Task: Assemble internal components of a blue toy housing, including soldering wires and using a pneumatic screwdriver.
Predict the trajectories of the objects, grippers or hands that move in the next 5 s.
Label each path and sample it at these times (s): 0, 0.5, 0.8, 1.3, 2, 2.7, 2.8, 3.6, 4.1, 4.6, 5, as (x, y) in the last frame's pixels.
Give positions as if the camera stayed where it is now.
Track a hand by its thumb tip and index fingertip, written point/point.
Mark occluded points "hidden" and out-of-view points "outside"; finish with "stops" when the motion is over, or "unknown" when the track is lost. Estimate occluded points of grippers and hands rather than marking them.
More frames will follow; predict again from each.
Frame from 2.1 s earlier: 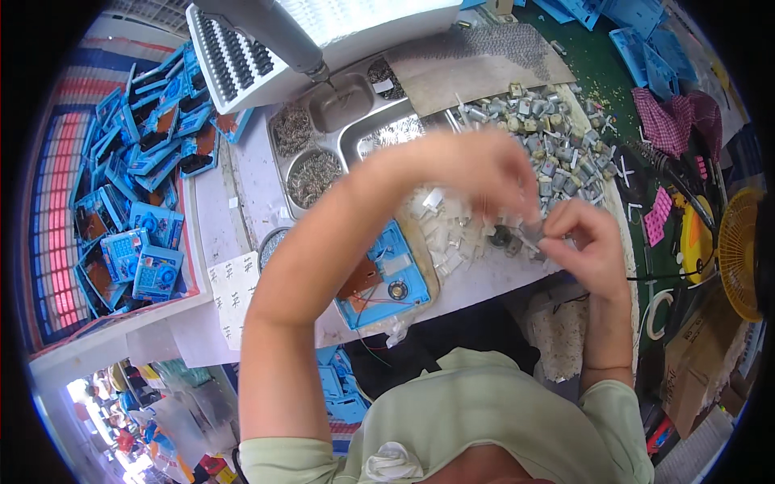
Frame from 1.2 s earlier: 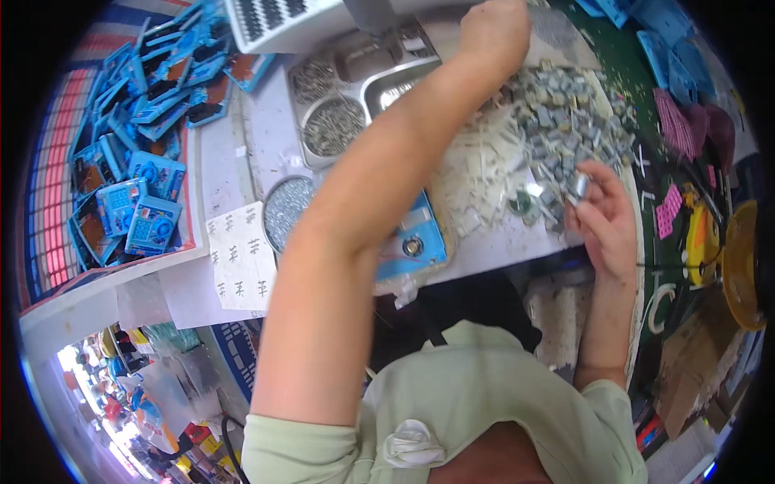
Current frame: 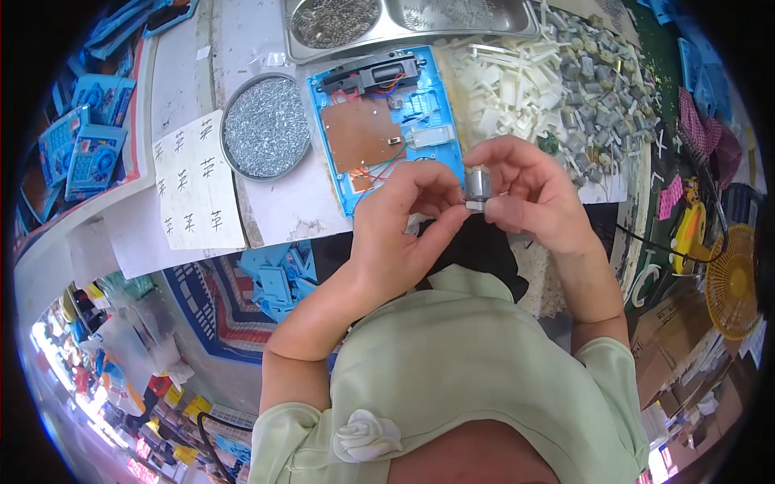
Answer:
small silver motor: (477, 183) (467, 191) (470, 212) (465, 199) (430, 109) (425, 101) (423, 101) hidden hidden hidden hidden
thin red wire: (387, 88) (387, 88) (387, 88) (387, 88) hidden hidden hidden (343, 104) (336, 107) (336, 107) hidden
left hand: (459, 213)/(449, 181) (441, 202)/(442, 196) (439, 219)/(433, 206) (440, 206)/(433, 185) (401, 178)/(405, 163) (381, 118)/(376, 113) (377, 123)/(373, 118) (330, 123)/(322, 120) (297, 107)/(282, 93) (343, 132)/(338, 117) (364, 139)/(363, 123)
right hand: (485, 213)/(462, 159) (468, 205)/(467, 155) (461, 222)/(463, 196) (475, 209)/(473, 192) (445, 115)/(440, 93) (447, 101)/(437, 81) (446, 101)/(434, 81) (411, 109)/(397, 95) (413, 101)/(420, 93) (383, 124)/(390, 115) (385, 125)/(383, 114)

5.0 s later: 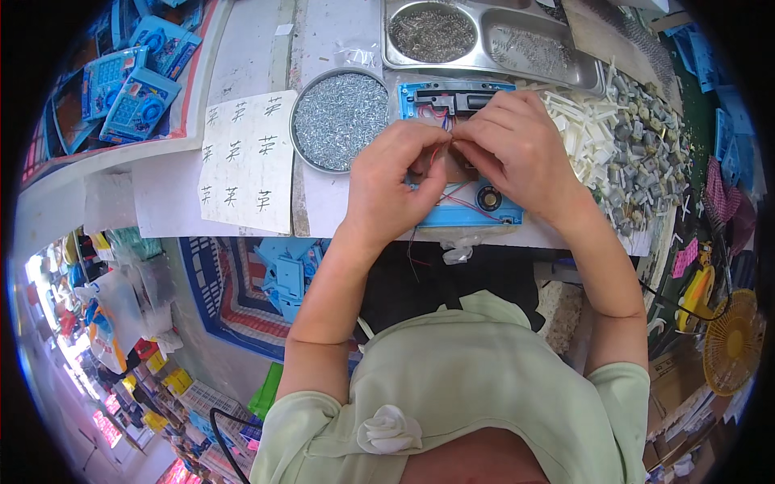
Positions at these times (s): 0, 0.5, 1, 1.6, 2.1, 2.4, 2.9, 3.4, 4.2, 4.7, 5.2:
black soldering iron: (717, 242) (717, 242) (717, 242) (717, 242) (717, 242) (717, 242) (720, 270) (621, 228) (598, 206) stops
left hand: (441, 156)/(445, 142) (437, 151)/(439, 145) (429, 149)/(431, 140) (484, 138)/(491, 114) (480, 128)/(477, 121) (483, 137)/(479, 127) (487, 141)/(485, 132) (490, 145)/(491, 136) unknown
right hand: (463, 148)/(465, 137) (456, 144)/(451, 134) (469, 144)/(469, 134) (502, 135)/(503, 124) (515, 140)/(515, 127) (680, 235)/(689, 227) (726, 270)/(727, 262) (598, 232)/(611, 212) (561, 207)/(573, 188) (565, 212)/(578, 193) (559, 211)/(571, 193)

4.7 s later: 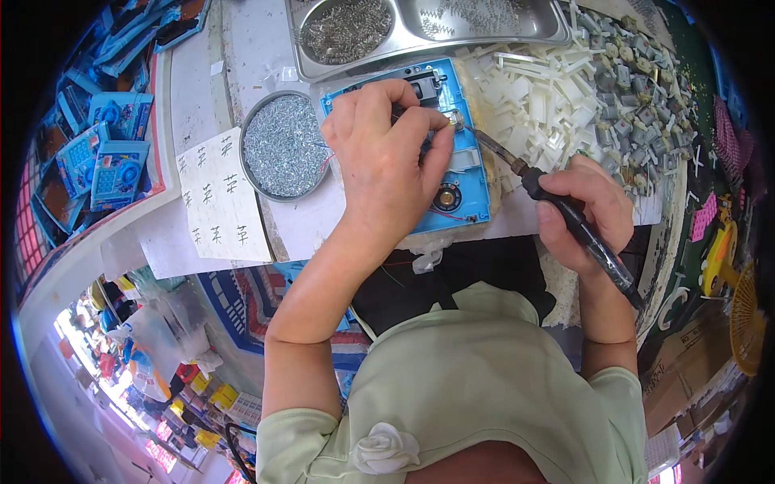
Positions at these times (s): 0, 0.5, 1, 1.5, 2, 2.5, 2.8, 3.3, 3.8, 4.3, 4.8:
black soldering iron: (564, 209) (558, 209) (559, 217) (566, 225) (551, 227) (580, 227) (592, 210) (594, 191) (585, 179) (570, 174) (562, 173)
right hand: (539, 200)/(549, 175) (530, 199)/(540, 176) (530, 198)/(537, 179) (532, 200)/(543, 181) (529, 201)/(532, 191) (547, 200)/(557, 186) (550, 197)/(561, 183) (550, 190)/(560, 175) (539, 185)/(548, 166) (531, 184)/(536, 165) (530, 182)/(535, 166)

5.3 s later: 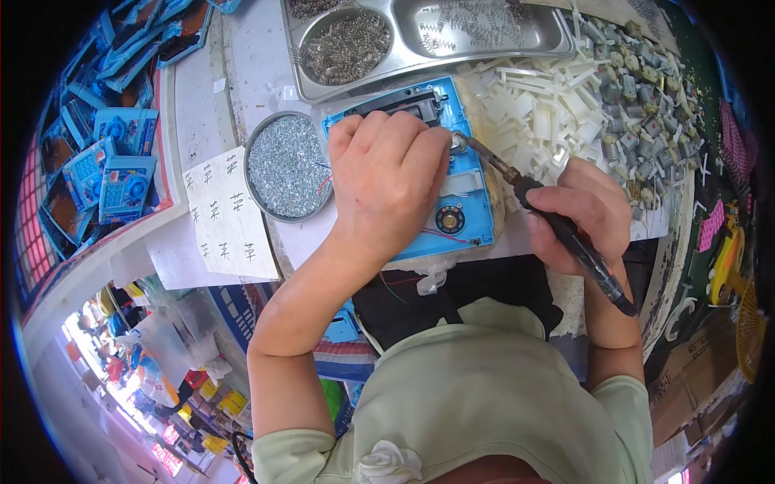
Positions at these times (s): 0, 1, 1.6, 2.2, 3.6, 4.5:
black soldering iron: (557, 220) (571, 219) (570, 221) (574, 213) (457, 159) (507, 215)
thin red wire: hidden hidden hidden (368, 151) (405, 132) (403, 131)
left hand: (433, 147)/(444, 138) (435, 146)/(444, 137) (434, 147)/(445, 138) (358, 176)/(351, 169) (399, 147)/(392, 141) (398, 144)/(390, 147)
right hand: (532, 208)/(536, 191) (546, 207)/(555, 192) (545, 208)/(553, 193) (554, 202)/(563, 181) (429, 143)/(395, 100) (482, 207)/(475, 186)

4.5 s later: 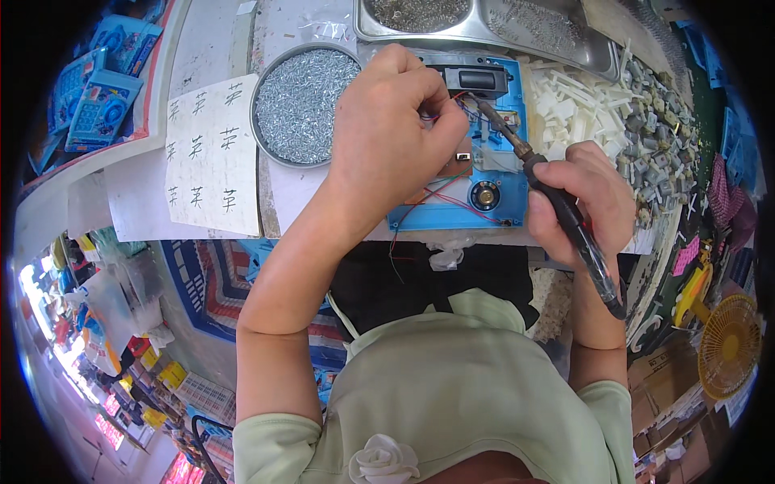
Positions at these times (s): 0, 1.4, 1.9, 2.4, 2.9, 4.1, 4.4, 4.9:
black soldering iron: (559, 200) (565, 193) (556, 185) (559, 185) (581, 202) (552, 141) (550, 145) (624, 200)
thin red wire: (458, 97) (455, 98) (457, 98) (457, 99) (458, 99) hidden hidden (431, 100)
left hand: (449, 107)/(438, 108) (447, 104)/(436, 106) (449, 102)/(439, 104) (449, 102)/(437, 106) (449, 102)/(437, 106) (480, 146)/(474, 137) (487, 143)/(478, 136) (477, 160)/(485, 154)
right hand: (530, 188)/(541, 164) (538, 182)/(539, 161) (533, 176)/(525, 153) (532, 174)/(532, 151) (555, 194)/(563, 169) (512, 143)/(523, 84) (516, 142)/(522, 89) (596, 203)/(609, 163)

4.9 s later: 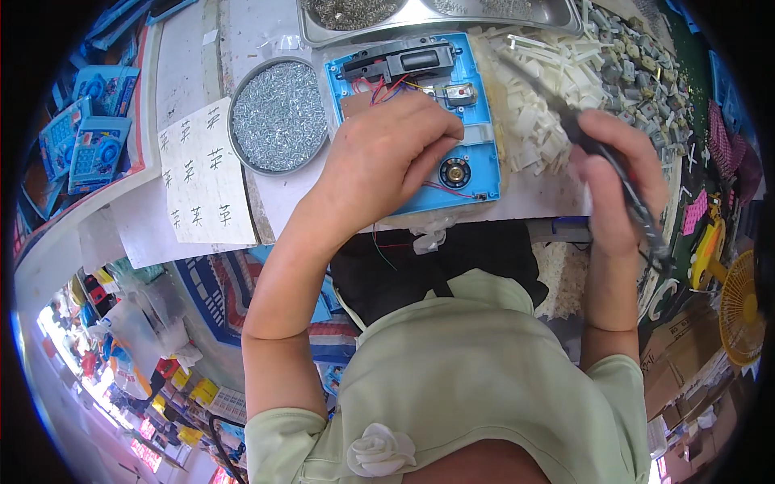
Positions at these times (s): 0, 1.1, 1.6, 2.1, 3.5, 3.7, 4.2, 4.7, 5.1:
black soldering iron: (602, 154) (599, 191) (583, 198) (567, 200) (576, 202) (571, 203) (565, 200) (733, 228) (747, 259)
left hand: (443, 139)/(449, 131) (437, 156)/(442, 150) (435, 155)/(435, 149) (436, 158)/(436, 150) (433, 161)/(437, 154) (435, 161)/(439, 155) (439, 159)/(441, 155) (433, 160)/(434, 152) (429, 165)/(433, 154)
right hand: (572, 162)/(578, 116) (593, 199)/(587, 162) (576, 207)/(565, 174) (559, 215)/(546, 185) (567, 218)/(554, 187) (561, 217)/(549, 188) (552, 208)/(539, 182) (733, 242)/(736, 232) (750, 248)/(750, 246)

